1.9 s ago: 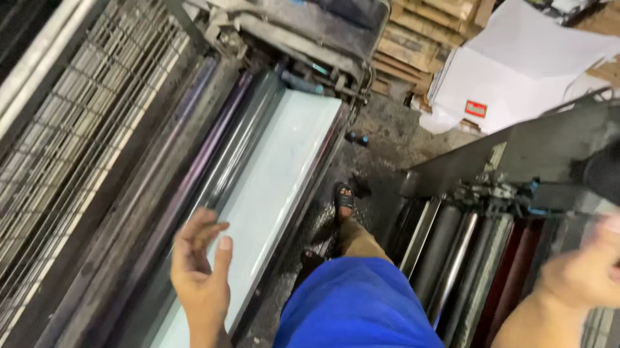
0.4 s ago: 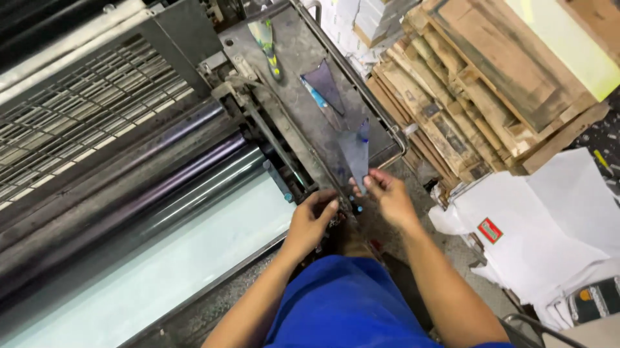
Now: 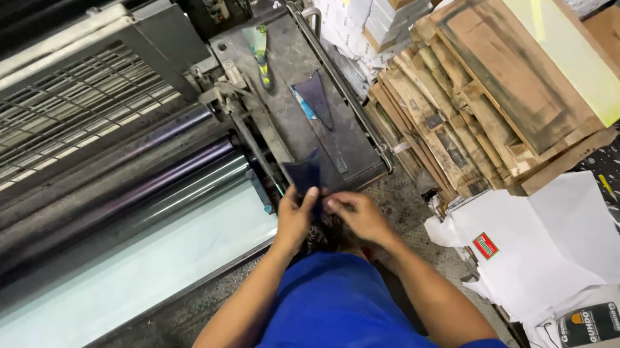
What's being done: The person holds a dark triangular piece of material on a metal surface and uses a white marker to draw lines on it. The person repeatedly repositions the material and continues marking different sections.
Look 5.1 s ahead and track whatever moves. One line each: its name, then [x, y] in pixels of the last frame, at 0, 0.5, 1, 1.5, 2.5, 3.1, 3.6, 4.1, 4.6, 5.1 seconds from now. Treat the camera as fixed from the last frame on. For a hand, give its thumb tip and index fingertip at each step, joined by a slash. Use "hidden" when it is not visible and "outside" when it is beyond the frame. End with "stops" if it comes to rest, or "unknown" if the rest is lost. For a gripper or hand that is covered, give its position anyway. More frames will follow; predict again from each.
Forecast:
dark triangular piece with blue stain: [305, 177] [292, 196] [278, 206] [289, 209] [266, 218] [272, 217] [273, 219] [275, 225] [275, 226] [295, 220]
dark triangular piece: [314, 96] [314, 96] [332, 120] [337, 142] stops
left hand: [317, 189]/[317, 183] [296, 206]/[301, 206] [282, 218]/[288, 220] [292, 223]/[298, 227] [275, 225]/[282, 219] [279, 228]/[286, 221] [281, 229]/[286, 223] [283, 236]/[290, 233] [282, 235]/[289, 230] [300, 234]/[304, 231]
right hand: [333, 203]/[331, 199] [341, 138]/[347, 121] [347, 148]/[352, 134] [319, 112]/[320, 96] [319, 119]/[309, 91] [320, 115]/[319, 89] [318, 116]/[314, 91] [317, 99]/[319, 88] [314, 101]/[324, 92] [309, 84]/[310, 84]

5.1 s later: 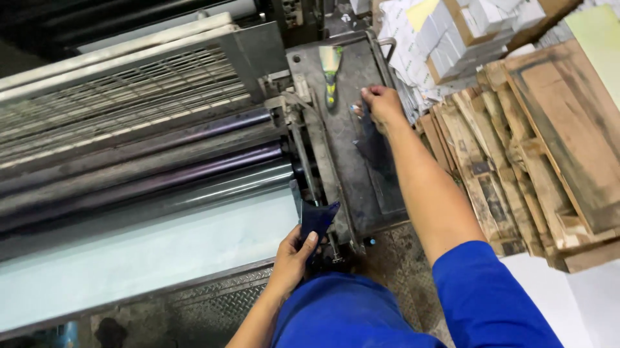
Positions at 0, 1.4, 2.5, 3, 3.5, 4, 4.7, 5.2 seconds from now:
dark triangular piece with blue stain: [316, 220] [331, 213] [330, 213] [325, 211] [321, 210] [320, 210] [320, 215] [321, 217]
white and blue blade-like marker: [357, 110] [357, 110] [357, 110] [357, 110] [357, 110] [363, 111] [364, 124] [365, 124]
left hand: [317, 235]/[321, 233] [331, 225]/[336, 221] [330, 223]/[335, 222] [325, 222]/[331, 222] [322, 224]/[326, 222] [321, 222]/[325, 223] [321, 228]/[324, 228] [321, 230]/[324, 229]
right hand: [361, 91]/[361, 92] [366, 116]/[363, 111] [362, 100]/[364, 95] [356, 113]/[355, 103] [367, 122]/[361, 90] [360, 133]/[360, 92] [359, 128]/[357, 102] [360, 122]/[356, 99]

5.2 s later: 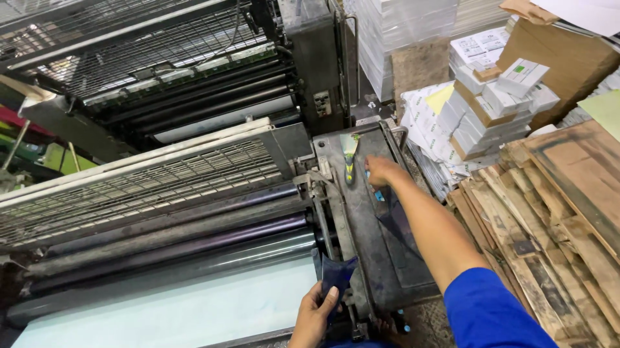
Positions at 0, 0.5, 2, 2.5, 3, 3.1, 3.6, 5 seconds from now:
dark triangular piece with blue stain: [336, 276] [364, 270] [415, 272] [416, 273] [415, 277] [416, 276] [416, 277] [411, 265]
white and blue blade-like marker: [374, 188] [403, 176] [456, 274] [444, 276] [443, 279] [444, 278] [436, 285] [424, 280]
left hand: [336, 288]/[340, 288] [369, 290]/[357, 269] [415, 292]/[402, 256] [415, 292]/[405, 258] [417, 296]/[405, 264] [416, 295]/[404, 265] [416, 297]/[404, 266] [398, 275]/[416, 252]
right hand: [373, 185]/[368, 165] [398, 178]/[399, 172] [453, 284]/[454, 283] [440, 286]/[442, 285] [439, 286]/[440, 285] [439, 288]/[439, 288] [435, 292]/[435, 292] [424, 283]/[428, 282]

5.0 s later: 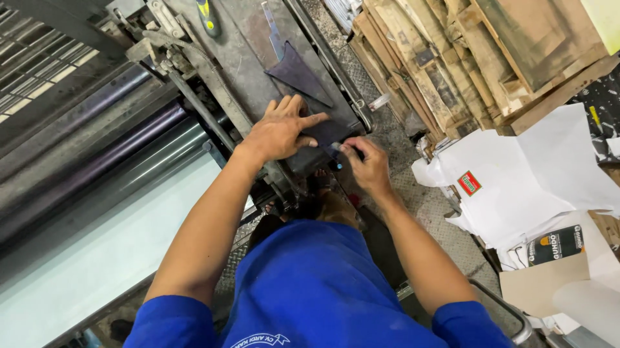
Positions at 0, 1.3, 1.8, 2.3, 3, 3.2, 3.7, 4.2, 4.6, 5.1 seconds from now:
white and blue blade-like marker: [338, 147] [336, 151] [336, 149] [342, 161] [339, 157] [345, 161] [344, 156] [345, 163] [343, 160] [355, 153]
left hand: [315, 149]/[328, 116] [312, 145]/[328, 118] [313, 149]/[328, 122] [313, 148]/[329, 122] [316, 148]/[331, 123] [315, 147]/[332, 122] [317, 147]/[334, 122] [318, 149]/[334, 122] [316, 149]/[333, 123] [315, 145]/[315, 116]
right hand: [343, 146]/[348, 143] [341, 152]/[343, 149] [340, 151]/[343, 149] [344, 156]/[345, 154] [343, 156]/[344, 156] [345, 156]/[346, 155] [346, 156]/[348, 155] [346, 163]/[347, 161] [347, 161]/[348, 159] [360, 155]/[361, 149]

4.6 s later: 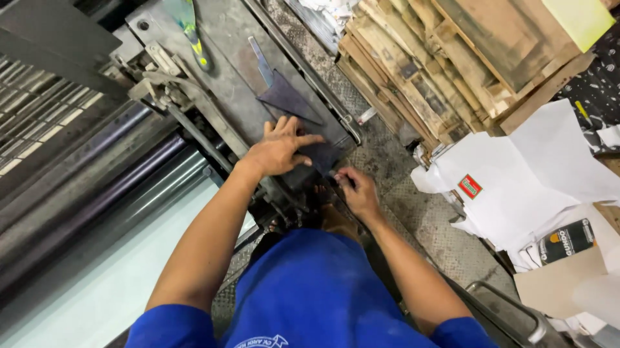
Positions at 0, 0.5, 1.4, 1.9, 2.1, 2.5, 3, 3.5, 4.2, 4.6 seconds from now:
dark triangular piece with blue stain: [322, 155] [313, 152] [312, 152] [315, 153] [314, 153] [313, 149] [312, 146] stops
white and blue blade-like marker: [336, 175] [346, 167] [329, 168] [330, 171] [329, 175] [388, 156] [328, 158] stops
left hand: [308, 167]/[321, 141] [307, 163]/[305, 136] stops
right hand: [339, 176]/[341, 174] [351, 169]/[351, 163] [335, 173]/[334, 164] [336, 174]/[333, 165] [331, 176]/[330, 168] [391, 156]/[392, 156] [331, 161]/[335, 159] [330, 161]/[330, 158] [333, 163]/[331, 159] [334, 165]/[328, 157]

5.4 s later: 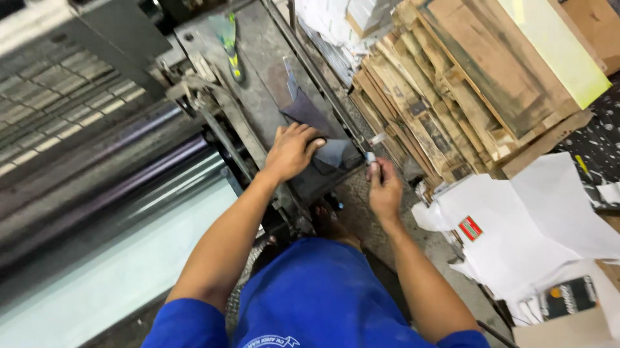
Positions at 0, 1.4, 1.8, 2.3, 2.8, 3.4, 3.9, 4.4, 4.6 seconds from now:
dark triangular piece with blue stain: [331, 152] [304, 163] [302, 164] [308, 160] [311, 147] [304, 138] [313, 140] [337, 150] [334, 150]
white and blue blade-like marker: [371, 159] [325, 146] [324, 147] [324, 150] [315, 181] [312, 176] [368, 156] [338, 170] [336, 176]
left hand: [322, 143]/[320, 137] [276, 162]/[310, 172] [281, 167]/[312, 175] [284, 161]/[317, 163] [283, 145]/[329, 140] [276, 139]/[328, 136] [319, 141]/[313, 125] [337, 154]/[332, 141] [337, 152]/[331, 140]
right hand: [372, 166]/[372, 164] [332, 146]/[337, 139] [330, 153]/[335, 148] [327, 156]/[333, 151] [323, 179]/[327, 174] [320, 185]/[323, 178] [371, 159]/[369, 163] [341, 173]/[345, 172] [339, 177]/[342, 175]

